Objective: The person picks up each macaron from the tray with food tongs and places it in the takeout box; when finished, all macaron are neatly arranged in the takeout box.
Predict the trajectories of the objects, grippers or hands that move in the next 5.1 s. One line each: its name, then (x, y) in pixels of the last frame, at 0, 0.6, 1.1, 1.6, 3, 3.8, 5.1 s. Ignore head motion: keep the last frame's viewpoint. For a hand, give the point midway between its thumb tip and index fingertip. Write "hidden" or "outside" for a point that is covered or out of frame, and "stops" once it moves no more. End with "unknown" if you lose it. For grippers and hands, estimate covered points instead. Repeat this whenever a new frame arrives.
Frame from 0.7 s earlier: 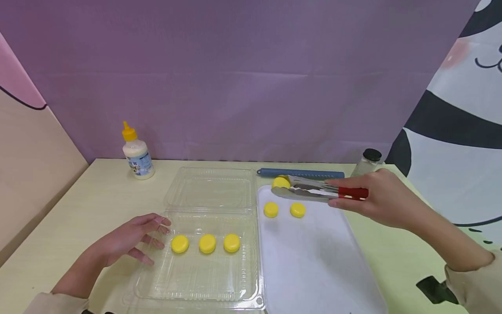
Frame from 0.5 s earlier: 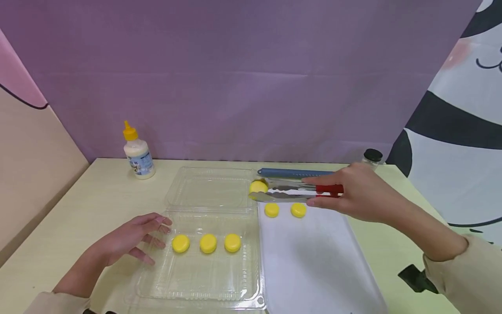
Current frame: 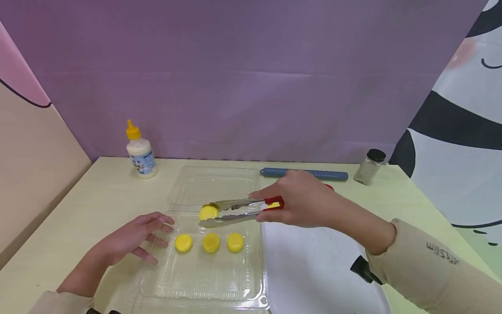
metal tongs with red handle: (261, 207) (229, 233) (222, 242) (220, 247) (247, 231) (323, 207) (354, 216)
yellow macaron: (209, 214) (180, 250) (174, 261) (173, 267) (175, 272) stops
right hand: (263, 209) (233, 234) (225, 244) (224, 250) (249, 230) (322, 205) (354, 214)

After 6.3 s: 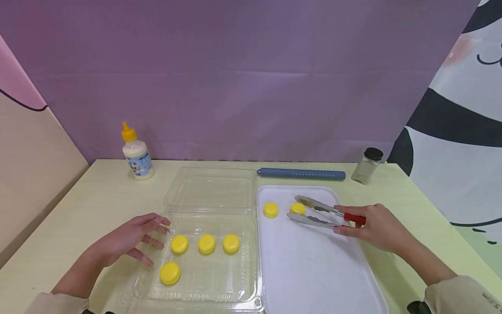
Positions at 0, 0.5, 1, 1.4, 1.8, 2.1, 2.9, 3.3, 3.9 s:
metal tongs with red handle: (342, 221) (343, 222) (344, 221) (347, 215) (349, 202) (340, 195) (289, 210) (268, 226) (251, 244)
yellow macaron: (297, 209) (298, 209) (299, 208) (301, 202) (299, 189) (289, 184) (235, 213) (219, 238) (208, 263)
right hand: (340, 218) (342, 219) (343, 218) (346, 214) (348, 203) (340, 197) (288, 212) (268, 230) (252, 248)

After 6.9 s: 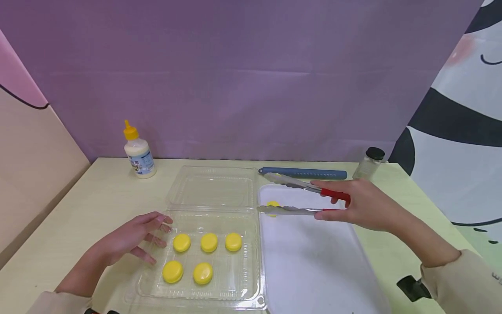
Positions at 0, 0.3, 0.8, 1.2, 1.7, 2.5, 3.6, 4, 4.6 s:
metal tongs with red handle: (321, 201) (332, 200) (333, 207) (324, 210) (318, 211) (319, 210) (335, 199) (327, 204) (293, 229)
yellow macaron: (273, 208) (273, 208) (273, 208) (273, 208) (273, 208) (274, 206) (283, 190) (270, 199) (236, 239)
right hand: (320, 202) (332, 199) (332, 205) (323, 207) (316, 209) (318, 211) (335, 200) (327, 206) (292, 230)

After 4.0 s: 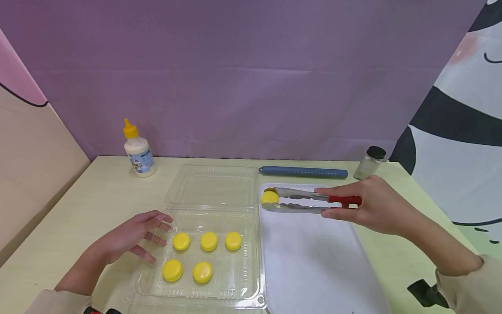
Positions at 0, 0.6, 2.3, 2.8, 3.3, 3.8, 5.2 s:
metal tongs with red handle: (327, 204) (292, 229) (270, 246) (274, 246) (283, 238) (304, 231) (392, 215)
yellow macaron: (270, 199) (237, 238) (236, 271) stops
right hand: (328, 205) (292, 229) (273, 249) (274, 248) (283, 237) (302, 228) (391, 204)

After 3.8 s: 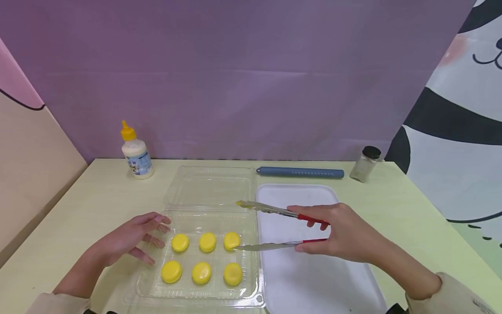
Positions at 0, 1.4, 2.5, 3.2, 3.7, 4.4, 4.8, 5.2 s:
metal tongs with red handle: (301, 229) (388, 213) (398, 231) (399, 237) stops
right hand: (300, 226) (386, 202) (398, 218) (397, 229) (395, 234) (366, 197) (316, 189) (282, 185)

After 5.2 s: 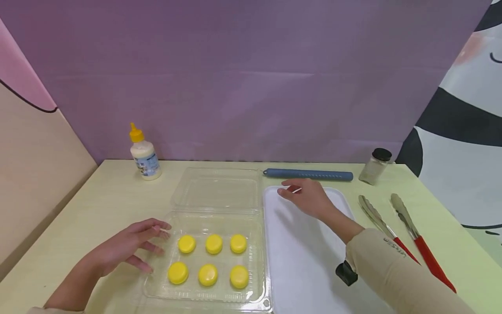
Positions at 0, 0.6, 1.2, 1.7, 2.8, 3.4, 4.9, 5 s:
left hand: (179, 226) (182, 225) (183, 221) (182, 219) (177, 205) (181, 207) (185, 212) (185, 212)
right hand: (289, 187) (270, 186) (269, 180) (272, 168) (278, 208) (279, 233) (279, 275) (279, 276)

